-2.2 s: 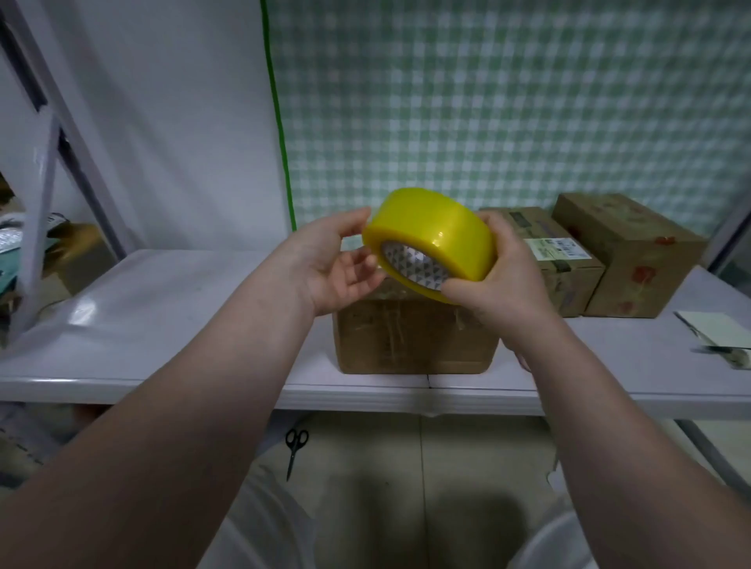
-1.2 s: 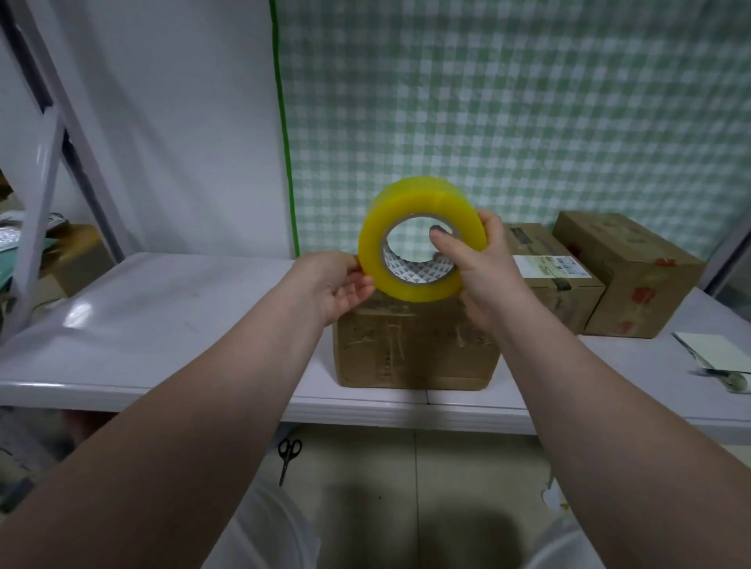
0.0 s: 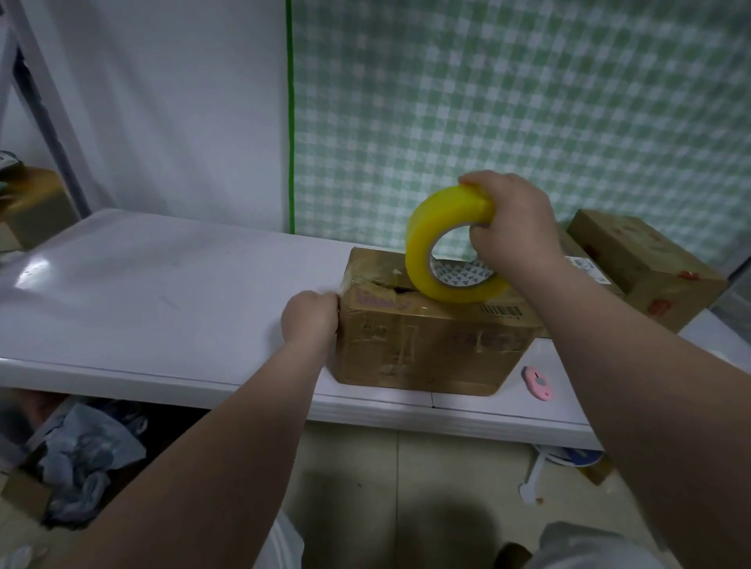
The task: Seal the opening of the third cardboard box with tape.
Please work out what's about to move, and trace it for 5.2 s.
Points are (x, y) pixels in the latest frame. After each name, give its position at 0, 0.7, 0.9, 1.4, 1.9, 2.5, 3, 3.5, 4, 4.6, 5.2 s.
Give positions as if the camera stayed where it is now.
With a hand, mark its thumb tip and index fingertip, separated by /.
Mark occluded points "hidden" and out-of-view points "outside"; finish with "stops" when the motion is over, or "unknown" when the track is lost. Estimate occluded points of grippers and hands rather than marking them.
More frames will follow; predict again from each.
yellow packing tape roll: (460, 244) (467, 243) (471, 245) (459, 243) (529, 254) (532, 258) (521, 255) (557, 261) (582, 283) (569, 302) (568, 300)
left hand: (330, 298)/(331, 314) (394, 293)/(376, 295) (411, 301)/(370, 260) (428, 324)/(415, 264) (447, 307)/(418, 269) (466, 310)/(436, 269) (458, 304)/(429, 270) (456, 305)/(429, 267) (471, 310)/(428, 268) (471, 308)/(429, 271) (430, 309)/(365, 276)
right hand: (480, 221)/(464, 173) (462, 257)/(480, 250) (466, 260)/(483, 250) (468, 241)/(487, 230) (558, 237)/(564, 191) (547, 258)/(566, 252) (541, 243)/(553, 244) (581, 249)/(589, 232) (616, 278)/(618, 234) (601, 291)/(603, 255) (607, 295)/(607, 254)

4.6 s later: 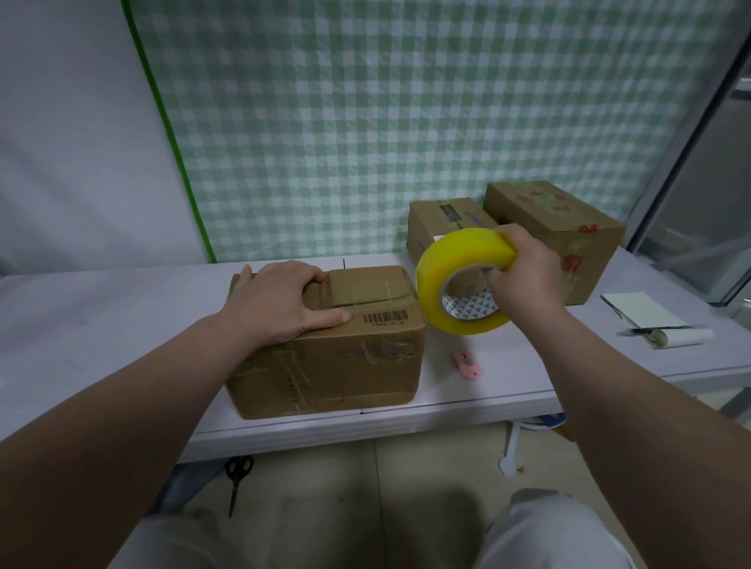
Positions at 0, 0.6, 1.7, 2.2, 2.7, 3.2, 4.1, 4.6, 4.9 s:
yellow packing tape roll: (469, 280) (468, 279) (469, 288) (471, 296) (455, 308) (453, 315) (279, 140) (232, 128) (260, 130)
brown cardboard box with barcode: (327, 340) (329, 340) (321, 337) (315, 337) (303, 341) (304, 341) (284, 286) (267, 280) (277, 280)
left hand: (357, 311)/(328, 278) (311, 321)/(262, 297) (397, 343)/(358, 286) (437, 347)/(401, 285) (332, 307)/(292, 288) (266, 307)/(231, 303) (166, 214)/(192, 259) (247, 220)/(237, 188) (276, 265)/(255, 196)
right hand: (494, 263)/(490, 228) (499, 267)/(493, 226) (495, 278)/(498, 238) (494, 287)/(504, 247) (478, 304)/(481, 271) (477, 315)/(476, 287) (249, 89)/(291, 37) (203, 73)/(248, 114) (241, 72)/(272, 125)

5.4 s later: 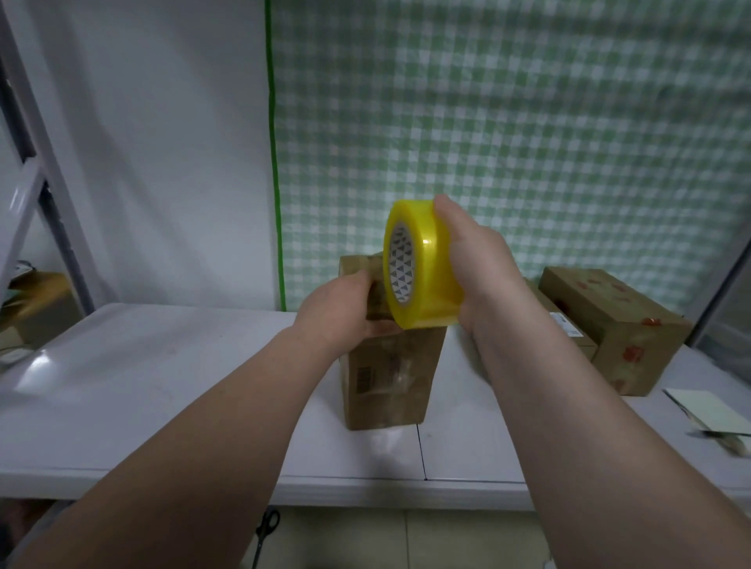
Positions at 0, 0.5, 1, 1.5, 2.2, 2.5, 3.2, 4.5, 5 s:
yellow packing tape roll: (422, 263) (438, 347) (429, 363) (438, 341) (434, 403) (441, 374) (411, 266) (421, 294) (471, 339)
brown cardboard box with barcode: (390, 346) (383, 346) (380, 341) (387, 346) (407, 337) (403, 336) (390, 313) (437, 395) (437, 398)
left hand: (399, 322)/(380, 281) (379, 322)/(374, 290) (389, 332)/(375, 288) (393, 331)/(382, 299) (399, 342)/(394, 276) (404, 315)/(395, 268) (372, 235)/(368, 243) (457, 438)/(422, 357) (456, 428)/(419, 364)
right hand: (432, 195)/(431, 234) (440, 282)/(438, 311) (436, 297)/(426, 329) (445, 259)/(438, 300) (438, 337)/(433, 383) (442, 312)/(438, 349) (408, 223)/(408, 238) (418, 252)/(427, 279) (463, 283)/(465, 297)

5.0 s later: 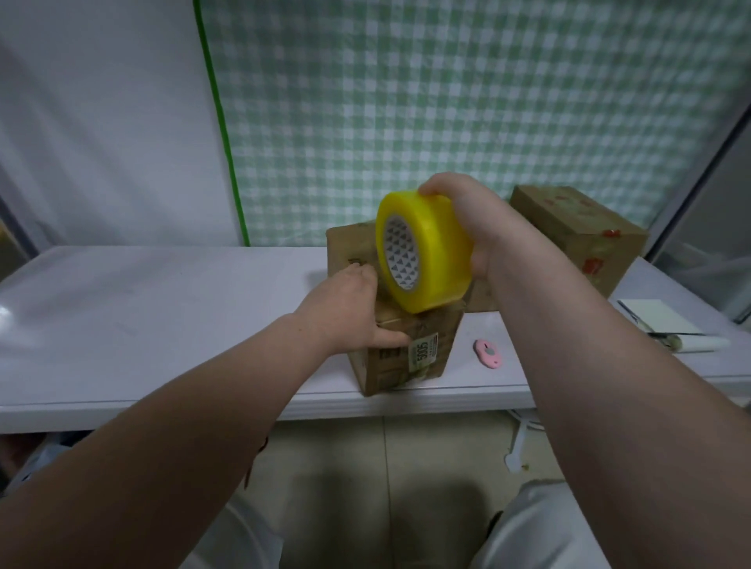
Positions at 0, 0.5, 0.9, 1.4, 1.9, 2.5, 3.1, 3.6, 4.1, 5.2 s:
yellow packing tape roll: (424, 250) (465, 317) (464, 361) (458, 374) (462, 373) (459, 369) (443, 369) (443, 425) (442, 422) (434, 466)
brown cardboard box with barcode: (394, 313) (384, 306) (391, 305) (393, 304) (387, 301) (383, 301) (375, 299) (379, 300) (379, 299) (393, 324)
left hand: (412, 339)/(378, 283) (416, 338)/(379, 289) (412, 341)/(378, 286) (411, 350)/(384, 270) (386, 239)/(373, 231) (396, 278)/(397, 256) (385, 336)/(432, 286) (382, 332)/(423, 279) (414, 304)/(409, 272) (431, 328)/(422, 292)
right hand: (413, 190)/(417, 207) (455, 242)/(448, 264) (452, 291)/(449, 305) (452, 316)/(448, 338) (456, 319)/(455, 338) (454, 312)/(449, 330) (441, 330)/(432, 341) (436, 356)/(439, 382) (440, 359)/(440, 382) (428, 420)/(427, 440)

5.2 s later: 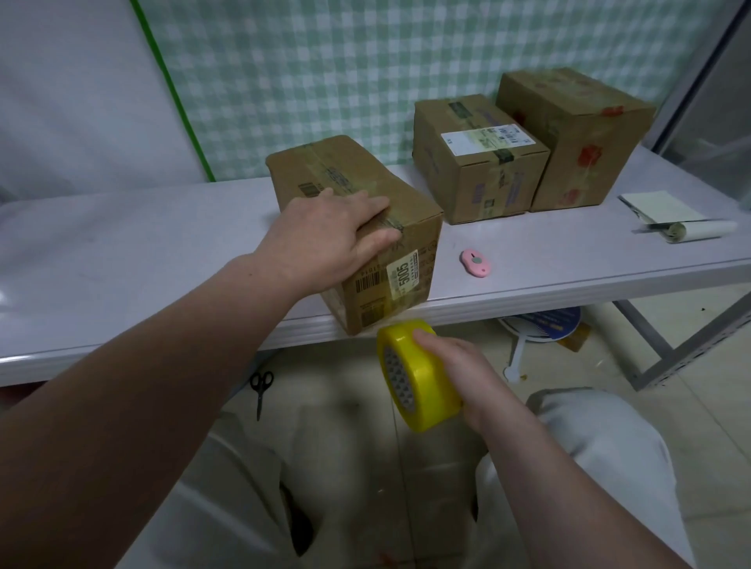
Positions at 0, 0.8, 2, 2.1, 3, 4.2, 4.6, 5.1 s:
yellow packing tape roll: (418, 374) (430, 170) outside (278, 7) (321, 154) (315, 206) (300, 241) (315, 239)
brown cardboard box with barcode: (358, 231) (327, 174) (278, 136) (270, 133) (287, 130) (298, 119) (318, 138) (325, 141)
left hand: (398, 228)/(390, 194) (357, 92)/(343, 122) (283, 110)/(256, 71) (277, 105)/(253, 68) (289, 116)/(267, 67) (318, 146)/(332, 147) (315, 168)/(329, 174) (323, 168)/(326, 170)
right hand: (409, 331)/(410, 351) (437, 69)/(425, 103) outside outside (314, 74)/(328, 127) (316, 76)/(339, 92) (289, 112)/(285, 72) (300, 133)/(293, 68)

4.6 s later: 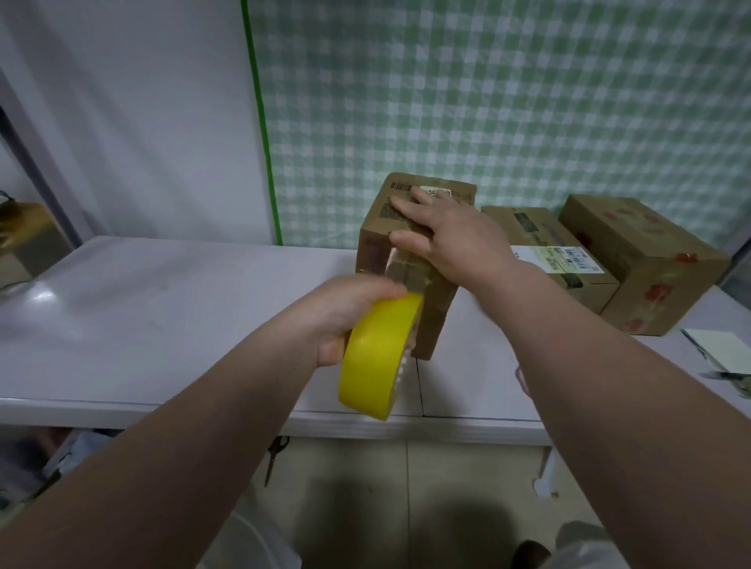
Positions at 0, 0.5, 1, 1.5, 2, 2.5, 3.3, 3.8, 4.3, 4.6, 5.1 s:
yellow packing tape roll: (380, 354) (390, 350) (415, 351) (414, 358) (405, 355) (389, 360) (380, 352) (355, 369) (383, 381) stops
small pink box cutter: (522, 380) (513, 377) (504, 373) (495, 369) (498, 310) (421, 282) (429, 281) (434, 281) (437, 325) (432, 332) (428, 333)
left hand: (408, 291)/(417, 294) (411, 285)/(412, 285) (428, 289)/(429, 277) (431, 301)/(431, 301) (423, 293)/(419, 289) (403, 298)/(403, 295) (396, 293)/(399, 286) (383, 311)/(387, 310) (378, 322)/(385, 325) (379, 330)/(363, 289) (376, 337)/(379, 310)
right hand: (389, 231)/(388, 193) (392, 246)/(395, 188) (528, 338)/(515, 330) (501, 363)/(500, 374) (493, 313)/(488, 306) (412, 279)/(430, 294) (405, 263)/(408, 272) (432, 275)/(451, 291) (399, 322)/(397, 325) stops

